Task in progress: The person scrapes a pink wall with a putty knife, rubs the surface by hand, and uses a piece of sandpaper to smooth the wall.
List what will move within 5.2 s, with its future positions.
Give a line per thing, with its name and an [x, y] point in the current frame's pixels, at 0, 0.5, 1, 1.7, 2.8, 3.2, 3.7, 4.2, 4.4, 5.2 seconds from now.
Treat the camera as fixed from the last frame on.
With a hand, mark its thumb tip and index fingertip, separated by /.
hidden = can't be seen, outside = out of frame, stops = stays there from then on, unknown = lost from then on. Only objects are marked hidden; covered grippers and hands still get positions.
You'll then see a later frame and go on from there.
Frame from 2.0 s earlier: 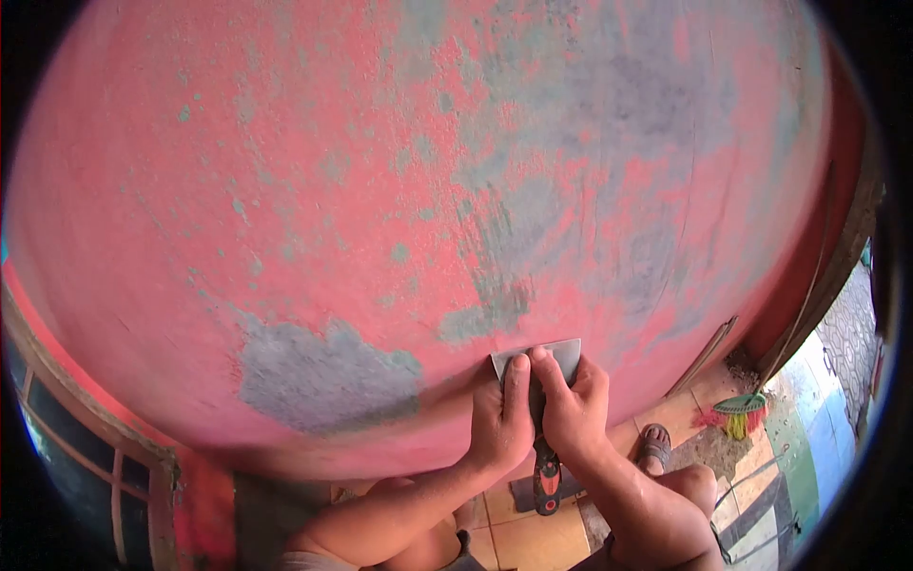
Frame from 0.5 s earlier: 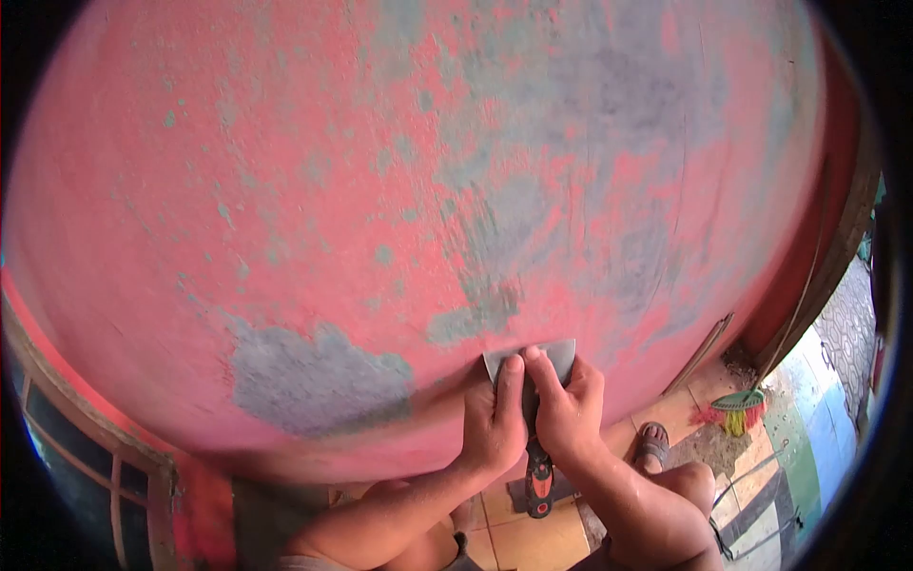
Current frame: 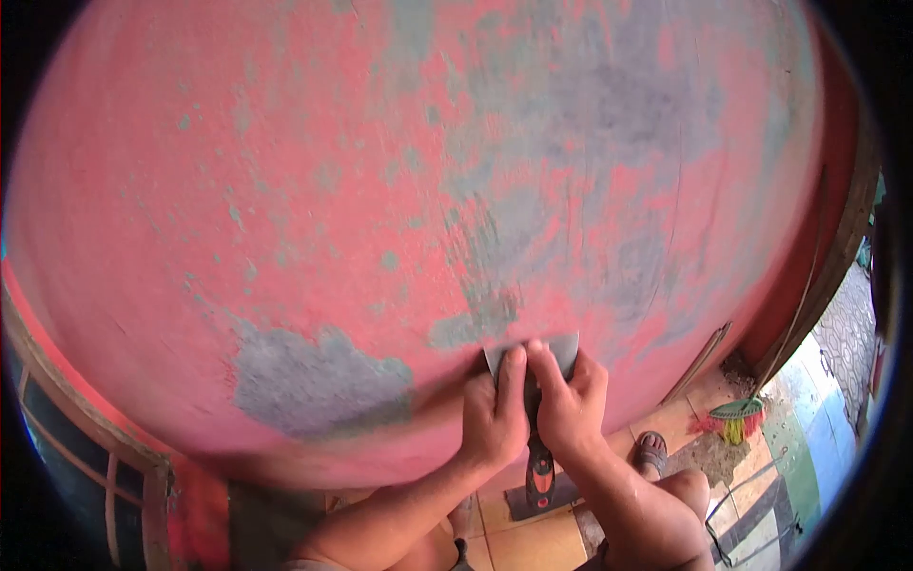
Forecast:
putty knife with black and orange handle: [535, 411] [539, 411] [541, 413] [529, 419] [520, 426] [517, 424] [526, 408] [531, 418] [530, 409] [536, 415]
left hand: [513, 353]/[536, 374] [517, 353]/[539, 373] [522, 352]/[541, 375] [503, 362]/[525, 383] [499, 367]/[521, 381] [492, 370]/[517, 379] [498, 357]/[525, 378] [506, 357]/[530, 384] [507, 352]/[530, 382] [516, 355]/[536, 387]
right hand: [537, 343]/[532, 359] [541, 343]/[537, 360] [544, 343]/[538, 361] [527, 354]/[523, 377] [522, 359]/[518, 377] [520, 355]/[513, 373] [525, 343]/[523, 366] [534, 346]/[528, 366] [534, 342]/[528, 365] [542, 345]/[535, 366]

